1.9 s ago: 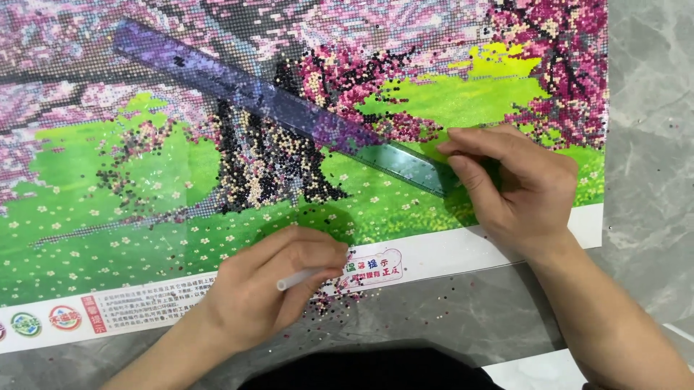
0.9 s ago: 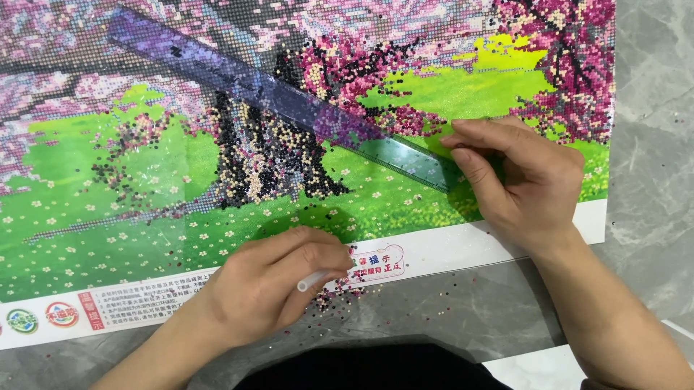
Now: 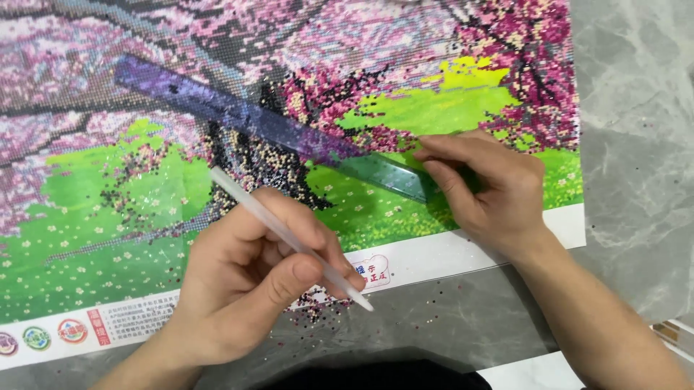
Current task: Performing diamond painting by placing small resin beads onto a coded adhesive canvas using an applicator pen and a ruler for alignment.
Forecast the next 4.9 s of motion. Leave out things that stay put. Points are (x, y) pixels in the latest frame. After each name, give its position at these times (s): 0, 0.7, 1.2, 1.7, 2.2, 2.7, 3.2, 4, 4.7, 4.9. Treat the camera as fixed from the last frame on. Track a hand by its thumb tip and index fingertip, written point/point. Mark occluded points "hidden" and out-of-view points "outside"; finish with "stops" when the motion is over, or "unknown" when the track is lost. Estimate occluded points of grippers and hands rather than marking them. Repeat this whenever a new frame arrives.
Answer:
translucent white applicator pen: (292, 239) (338, 208) (361, 134) (377, 138) (379, 140) (389, 139) (398, 149) (387, 139) (364, 128) (365, 156)
left hand: (315, 265)/(317, 246) (345, 217)/(350, 203) (394, 143)/(391, 130) (393, 142)/(395, 131) (395, 138)/(403, 132) (402, 140)/(406, 131) (403, 141)/(411, 138) (402, 138)/(405, 131) (395, 137)/(391, 126) (401, 164)/(401, 150)
right hand: (426, 162)/(423, 142) (421, 169)/(421, 162) (427, 154)/(418, 151) (443, 156)/(420, 167) (441, 156)/(420, 168) (442, 156)/(421, 167) (442, 155)/(420, 167) (442, 155)/(418, 167) (436, 158)/(422, 163) (428, 176)/(438, 152)

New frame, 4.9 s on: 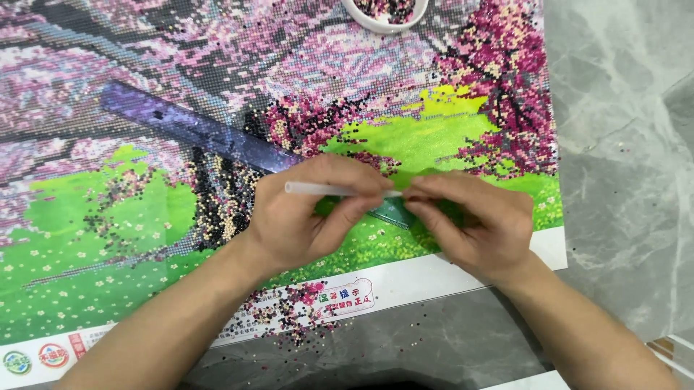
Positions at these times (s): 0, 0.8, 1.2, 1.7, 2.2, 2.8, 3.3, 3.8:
translucent white applicator pen: (343, 191) (355, 207) (267, 245) (264, 272) (236, 295) (218, 291) (275, 256) (353, 171)
left hand: (377, 199)/(377, 186) (390, 224)/(386, 209) (316, 266)/(319, 245) (293, 281)/(294, 259) (264, 288)/(267, 279) (258, 294)/(258, 281) (290, 271)/(295, 251) (378, 178)/(379, 166)
right hand: (409, 205)/(417, 183) (412, 214)/(417, 191) (400, 218)/(411, 205) (423, 202)/(423, 190) (419, 197)/(420, 187) (416, 202)/(418, 189) (417, 203)/(416, 194) (422, 185)/(415, 182)

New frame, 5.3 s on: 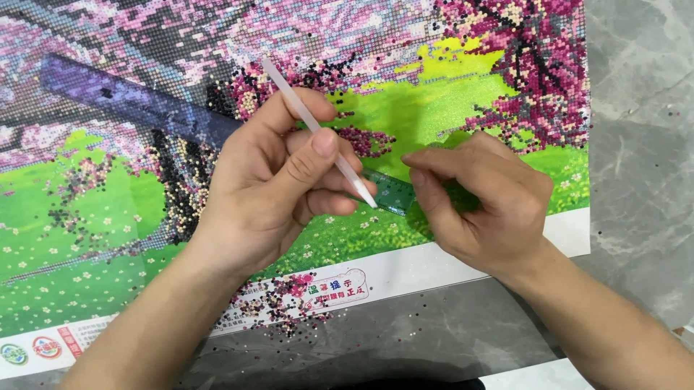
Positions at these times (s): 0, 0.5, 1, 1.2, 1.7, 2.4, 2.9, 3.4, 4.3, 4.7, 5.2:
translucent white applicator pen: (320, 133) (244, 146) outside outside (30, 191) outside (11, 220) outside (72, 159) (69, 159) (36, 120)
left hand: (330, 146)/(331, 119) (301, 143)/(278, 123) outside (35, 282)/(39, 264) (69, 212)/(58, 194) outside (48, 232)/(62, 215) outside (108, 197)/(121, 194) (115, 192)/(115, 190) (100, 147)/(90, 138)
right hand: (417, 163)/(411, 163) (416, 164)/(408, 163) (427, 153)/(426, 146) (438, 145)/(438, 137) (297, 28)/(281, 19) (211, 29)/(194, 23) (220, 47)/(200, 40) (233, 44)/(211, 34) (224, 50)/(202, 47) (225, 51)/(204, 45) (222, 45)/(203, 41)

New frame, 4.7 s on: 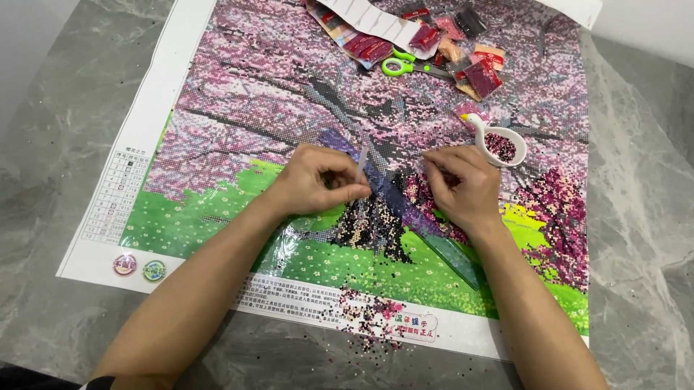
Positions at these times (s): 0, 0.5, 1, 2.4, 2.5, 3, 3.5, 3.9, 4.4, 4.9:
translucent white applicator pen: (361, 169) (356, 149) (361, 161) (360, 123) (381, 122) (409, 134) (412, 142) (410, 144) (428, 174) (429, 180)
left hand: (368, 192)/(364, 191) (371, 171)/(366, 166) (376, 176)/(370, 173) (382, 134)/(377, 132) (402, 135)/(397, 133) (420, 149)/(414, 147) (423, 151)/(417, 149) (427, 157)/(419, 153) (444, 190)/(436, 186) (444, 195)/(436, 192)
right hand: (428, 161)/(424, 155) (429, 159)/(424, 154) (425, 158)/(419, 153) (425, 155)/(420, 149) (426, 154)/(422, 148) (436, 149)/(432, 143) (434, 153)/(428, 147) (449, 141)/(446, 134) (446, 143)/(443, 138) (445, 146)/(440, 141)

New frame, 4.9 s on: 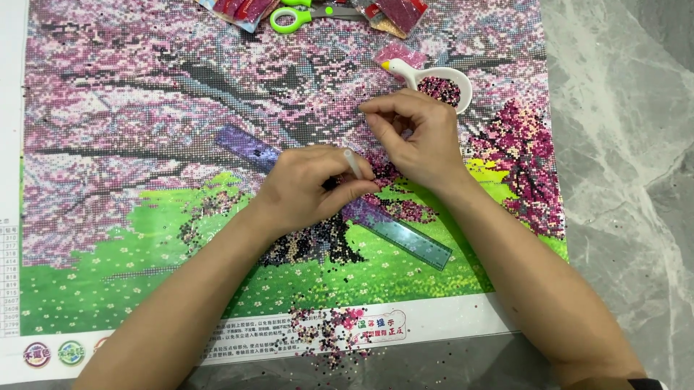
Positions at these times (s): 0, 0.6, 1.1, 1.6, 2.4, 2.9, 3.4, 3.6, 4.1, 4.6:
translucent white applicator pen: (356, 169) (332, 139) (313, 127) (325, 149) (366, 177) (382, 190) (396, 200) (397, 201) (400, 199) (416, 202)
left hand: (378, 184)/(368, 182) (360, 152)/(352, 147) (336, 126)/(339, 138) (340, 141)/(347, 162) (400, 196)/(397, 191) (404, 202)/(408, 195) (414, 207)/(417, 201) (414, 207)/(418, 205) (413, 203)/(417, 202) (416, 208)/(420, 205)
right hand: (370, 115)/(362, 111) (369, 116)/(361, 111) (374, 113)/(364, 109) (376, 107)/(369, 97) stops

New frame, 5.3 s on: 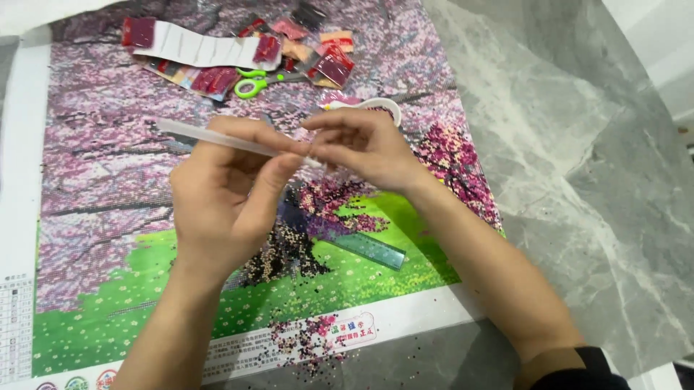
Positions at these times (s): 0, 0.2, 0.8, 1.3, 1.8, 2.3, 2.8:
translucent white applicator pen: (239, 143) (212, 161) (238, 178) (238, 177) (282, 257) (275, 265) (270, 262)
left hand: (297, 155)/(290, 145) (280, 175)/(273, 160) (296, 199)/(289, 185) (297, 203)/(293, 190) (309, 275)/(303, 267) (297, 275)/(290, 271) (297, 274)/(293, 269)
right hand: (316, 154)/(302, 127) (324, 187)/(300, 145) (336, 213)/(312, 156) (336, 200)/(313, 150) (311, 175)/(299, 150) (315, 171)/(304, 147) (316, 173)/(305, 148)

